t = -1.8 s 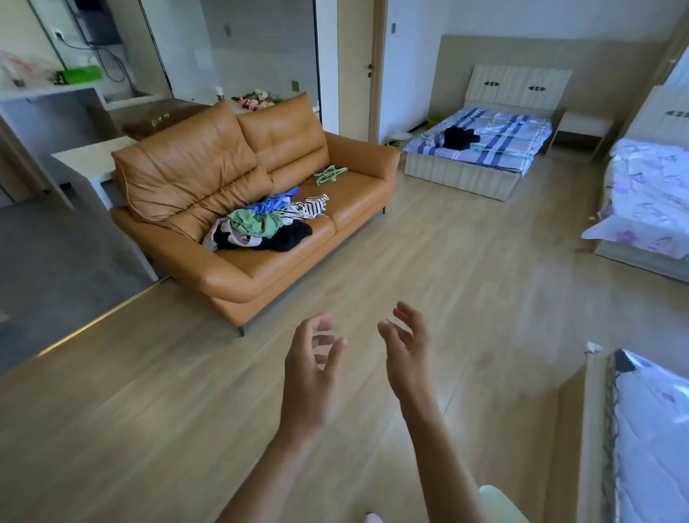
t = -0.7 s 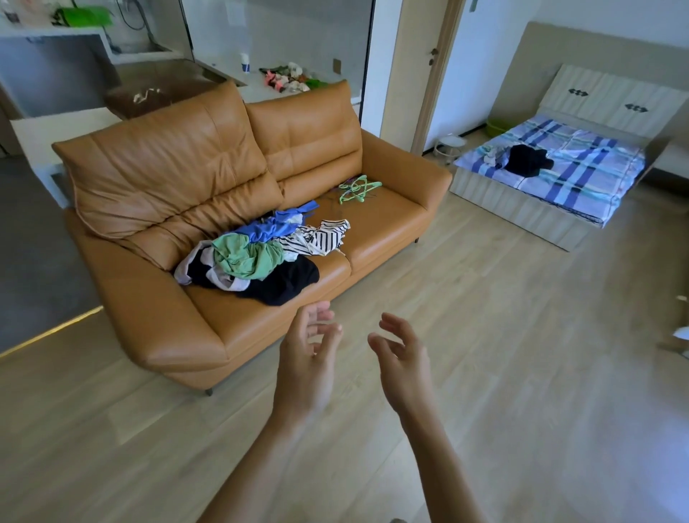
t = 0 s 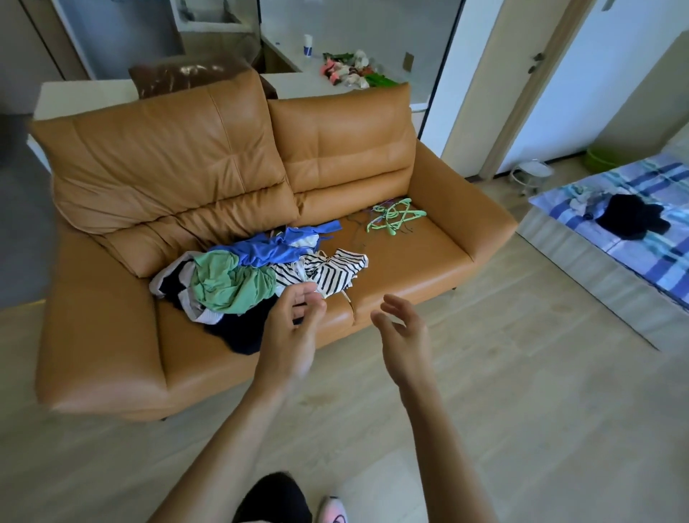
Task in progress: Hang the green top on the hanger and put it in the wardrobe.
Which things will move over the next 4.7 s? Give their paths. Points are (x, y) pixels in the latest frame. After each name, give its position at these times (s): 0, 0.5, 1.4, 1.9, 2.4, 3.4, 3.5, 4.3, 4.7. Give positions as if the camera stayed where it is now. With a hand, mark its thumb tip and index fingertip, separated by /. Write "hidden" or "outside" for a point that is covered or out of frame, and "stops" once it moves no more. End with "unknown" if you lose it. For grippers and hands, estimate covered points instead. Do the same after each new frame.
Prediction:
green top: (230, 284) (230, 284) (230, 284) (230, 284) (230, 278) (281, 151) (289, 135) (339, 78) (337, 63)
left hand: (321, 301)/(323, 287) (343, 219)/(344, 215) (320, 197)/(319, 197) (274, 250)/(270, 256) (234, 274)/(223, 281) (269, 112)/(268, 107) (270, 95)/(267, 92) (332, 23)/(324, 35) (335, 5)/(338, 15)
right hand: (374, 311)/(381, 296) (365, 229)/(367, 220) (333, 197)/(330, 199) (319, 217)/(318, 216) (283, 238)/(281, 238) (267, 141)/(265, 138) (275, 116)/(268, 116) (328, 55)/(327, 46) (333, 55)/(340, 38)

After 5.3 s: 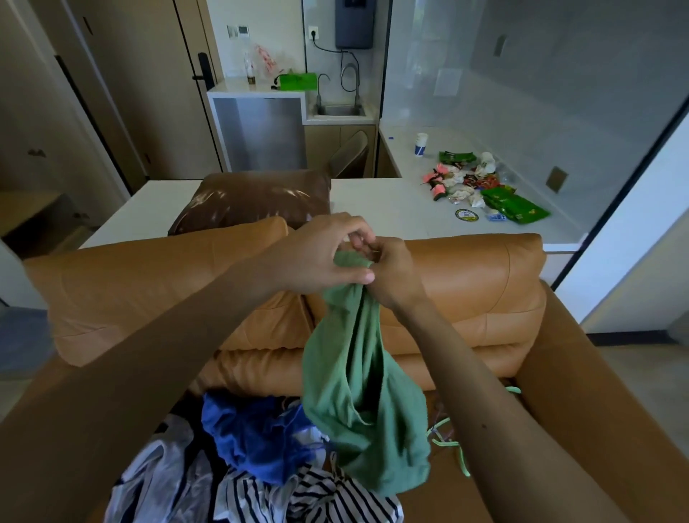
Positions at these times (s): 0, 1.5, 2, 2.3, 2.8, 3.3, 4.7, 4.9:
green top: (363, 383) (334, 389) (381, 409) (405, 436) (411, 429) (404, 428) (301, 310) (307, 326)
purple wire hanger: (460, 400) (460, 400) (460, 400) (460, 400) (460, 400) (460, 396) (379, 272) (365, 266)
left hand: (375, 275)/(375, 244) (290, 304)/(303, 293) (356, 381)/(368, 372) (378, 420)/(390, 407) (387, 441)/(394, 430) (381, 427)/(379, 420) (294, 213)/(294, 207) (282, 214)/(287, 208)
right hand: (346, 263)/(347, 265) (443, 357)/(439, 354) (422, 389)/(422, 383) (435, 424)/(440, 421) (430, 424)/(440, 415) (453, 424)/(458, 421) (437, 285)/(451, 314) (423, 274)/(439, 306)

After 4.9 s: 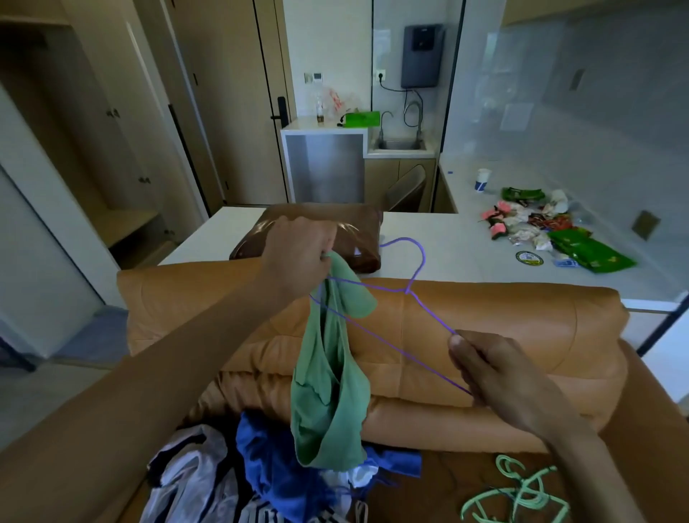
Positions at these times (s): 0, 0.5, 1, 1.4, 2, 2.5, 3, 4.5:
green top: (329, 372) (332, 382) (309, 373) (337, 389) (318, 379) (289, 355) (278, 361) (322, 392)
purple wire hanger: (396, 315) (429, 328) (395, 328) (348, 298) (340, 275) (326, 269) (279, 247) (292, 295)
left hand: (318, 257)/(321, 253) (299, 253)/(320, 250) (325, 245)/(324, 255) (341, 268)/(341, 263) (348, 238)/(332, 254) (334, 232)/(307, 249) (277, 212)/(263, 234) (300, 268)/(303, 268)
right hand: (453, 335)/(469, 371) (506, 348)/(519, 385) (460, 338)/(483, 381) (392, 310)/(409, 345) (532, 319)/(536, 319) (331, 355)/(340, 351) (375, 379)/(385, 376) (391, 302)/(393, 293)

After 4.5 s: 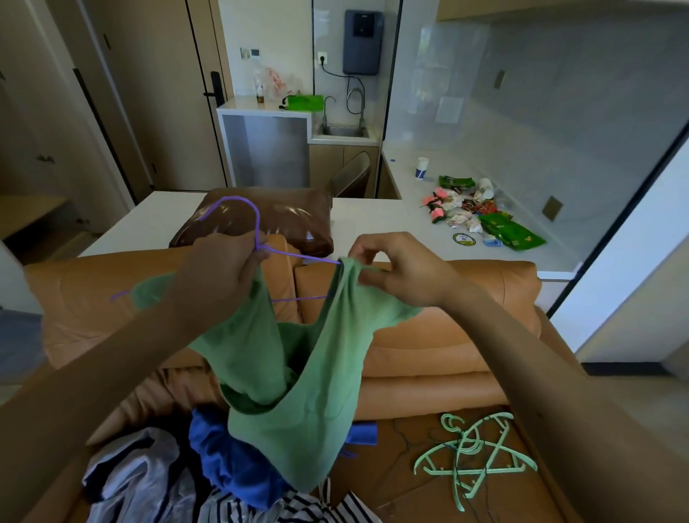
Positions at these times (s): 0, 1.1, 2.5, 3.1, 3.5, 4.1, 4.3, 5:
green top: (296, 367) (336, 361) (419, 350) (384, 411) outside hidden hidden hidden
purple wire hanger: (264, 272) (291, 265) (391, 215) (318, 236) outside hidden hidden hidden
left hand: (269, 244)/(269, 247) (336, 253)/(326, 257) (314, 211)/(303, 234) (184, 228)/(184, 264) outside unknown
right hand: (358, 276)/(359, 268) (450, 269)/(447, 270) (472, 206)/(477, 220) (473, 229)/(465, 244) (144, 441)/(147, 462) unknown

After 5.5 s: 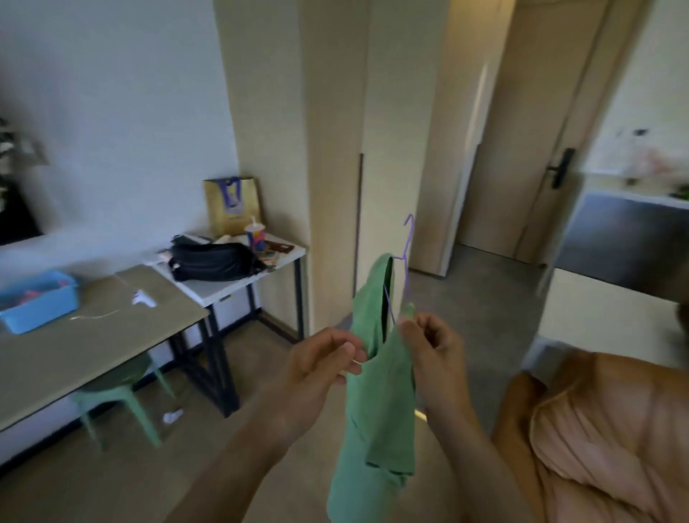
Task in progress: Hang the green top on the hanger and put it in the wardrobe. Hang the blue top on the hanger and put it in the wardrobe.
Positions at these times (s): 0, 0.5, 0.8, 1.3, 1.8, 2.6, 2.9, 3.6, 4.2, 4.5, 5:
green top: (377, 399) (424, 302) (449, 267) (467, 229) (473, 199) (446, 144) (432, 126) (410, 114) (408, 118) (413, 113) (413, 113)
purple wire hanger: (403, 278) (441, 219) (462, 194) (477, 175) (477, 157) (441, 120) (428, 101) (399, 86) (396, 90) stops
left hand: (354, 347)/(361, 354) (410, 255)/(412, 264) (428, 217)/(434, 225) (448, 188)/(454, 190) (466, 165)/(468, 168) (439, 130)/(442, 130) (427, 117)/(430, 117) (413, 98)/(415, 99) (409, 103)/(411, 104) (413, 102)/(411, 104) (412, 115)/(408, 118)
right hand: (399, 318)/(404, 341) (438, 243)/(440, 262) (459, 216)/(462, 228) (477, 190)/(477, 199) (482, 167)/(481, 172) (448, 124)/(448, 130) (432, 105)/(433, 108) (404, 86)/(402, 87) (402, 90)/(401, 90) (408, 88)/(407, 89) (402, 113)/(400, 113)

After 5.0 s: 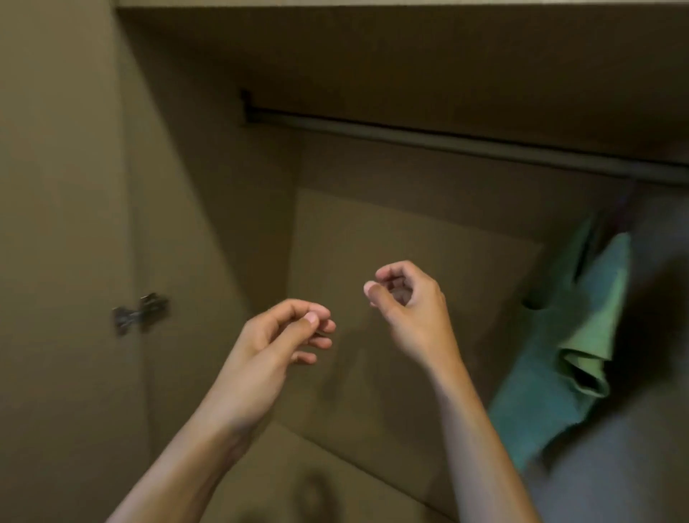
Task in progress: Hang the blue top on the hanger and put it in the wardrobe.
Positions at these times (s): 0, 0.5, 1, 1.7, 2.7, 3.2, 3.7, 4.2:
left hand: (312, 317)/(328, 317) outside unknown
right hand: (367, 284)/(377, 284) outside unknown

